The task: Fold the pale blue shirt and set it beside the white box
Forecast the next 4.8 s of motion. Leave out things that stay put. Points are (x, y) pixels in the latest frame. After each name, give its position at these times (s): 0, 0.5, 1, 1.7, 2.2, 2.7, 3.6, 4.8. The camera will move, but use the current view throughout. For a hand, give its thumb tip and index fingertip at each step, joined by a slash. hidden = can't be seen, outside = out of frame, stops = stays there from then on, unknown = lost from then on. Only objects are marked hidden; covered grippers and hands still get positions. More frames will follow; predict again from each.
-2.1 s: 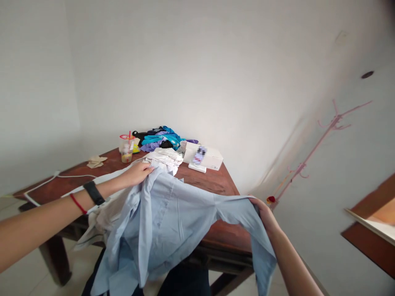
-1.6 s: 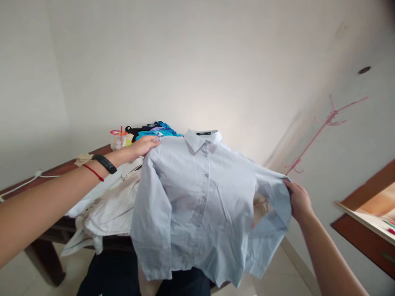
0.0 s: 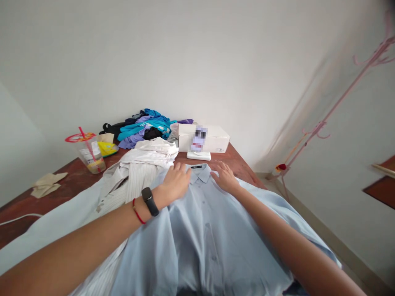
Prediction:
left hand: (187, 179)/(189, 171) (196, 185)/(191, 171) (198, 186)/(193, 172) (198, 186)/(192, 171) (201, 191)/(201, 176) (201, 192)/(201, 179) (199, 183)/(200, 182) (197, 184)/(199, 183)
right hand: (211, 173)/(210, 166) (200, 184)/(201, 173) (201, 183)/(202, 172) (202, 182)/(203, 170) (206, 180)/(204, 173) (212, 175)/(208, 175) (211, 175)/(208, 176) (210, 177)/(207, 179)

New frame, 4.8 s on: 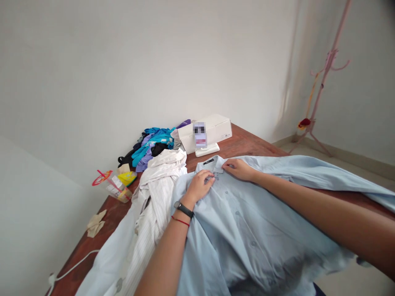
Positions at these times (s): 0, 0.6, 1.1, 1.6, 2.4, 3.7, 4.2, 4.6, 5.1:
pale blue button-up shirt: (241, 224) (242, 221) (244, 221) (241, 226) (241, 232) (228, 237) (235, 229) (242, 230) (247, 229)
left hand: (214, 179)/(216, 177) (214, 179)/(216, 177) (213, 179)/(214, 173) (214, 182)/(216, 176) (205, 168)/(211, 166) (172, 166)/(166, 152) (176, 174)/(168, 149) (190, 186)/(197, 182) (195, 191)/(192, 191)
right hand: (224, 167)/(223, 170) (224, 168)/(223, 170) (239, 177)/(236, 176) (366, 193)/(355, 186) unknown

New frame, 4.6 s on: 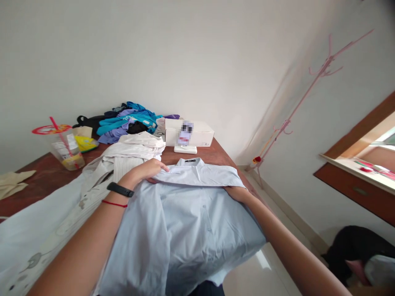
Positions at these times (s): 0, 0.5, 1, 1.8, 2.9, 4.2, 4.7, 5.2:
left hand: (162, 174)/(170, 173) (165, 180)/(161, 180) (171, 166)/(171, 164) (188, 193)/(182, 174) stops

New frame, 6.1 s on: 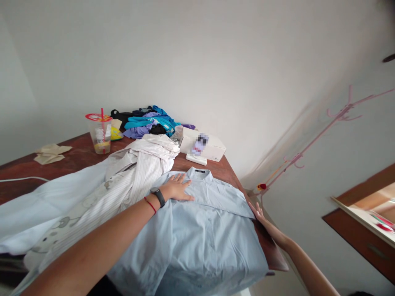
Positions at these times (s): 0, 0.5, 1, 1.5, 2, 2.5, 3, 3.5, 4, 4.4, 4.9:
right hand: (257, 212)/(250, 205) (273, 259)/(271, 238) (276, 256)/(273, 237) (271, 252)/(264, 238) (270, 251)/(263, 239) (271, 250)/(266, 236) (277, 250)/(268, 236) (247, 210)/(245, 200) (224, 194)/(226, 188) (230, 191)/(231, 186) (227, 184)/(227, 179)

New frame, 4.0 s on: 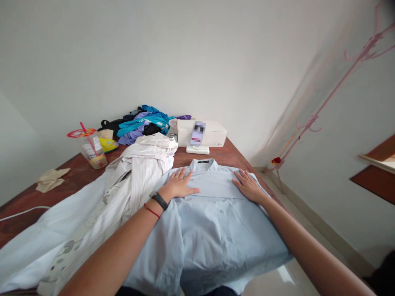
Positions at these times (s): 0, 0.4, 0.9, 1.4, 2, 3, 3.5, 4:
pale blue button-up shirt: (210, 222) (209, 223) (211, 223) (212, 222) (224, 230) (228, 242) (228, 243) (224, 230)
right hand: (232, 180)/(234, 173) (238, 175)/(239, 170) (234, 169)/(233, 164) (239, 168)/(236, 166) (242, 166)/(238, 170) (240, 172)/(236, 175) (241, 172)/(237, 175) (244, 182)/(229, 176)

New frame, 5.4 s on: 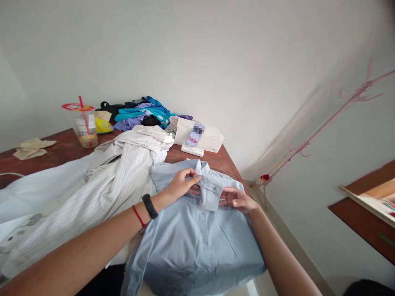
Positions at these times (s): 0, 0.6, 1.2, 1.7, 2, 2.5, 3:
pale blue button-up shirt: (197, 227) (199, 227) (202, 225) (203, 226) (205, 225) (208, 224) (208, 224)
left hand: (204, 176)/(198, 178) (210, 184)/(203, 175) (212, 228)/(220, 211) (212, 225)/(218, 204) (210, 228)/(217, 201) (212, 234)/(220, 205) (207, 198)/(205, 170)
right hand: (234, 204)/(216, 191) (221, 195)/(218, 196) (243, 174)/(240, 171) (255, 174)/(254, 171) (259, 174)/(258, 170) (261, 174)/(261, 169) (263, 175)/(265, 173)

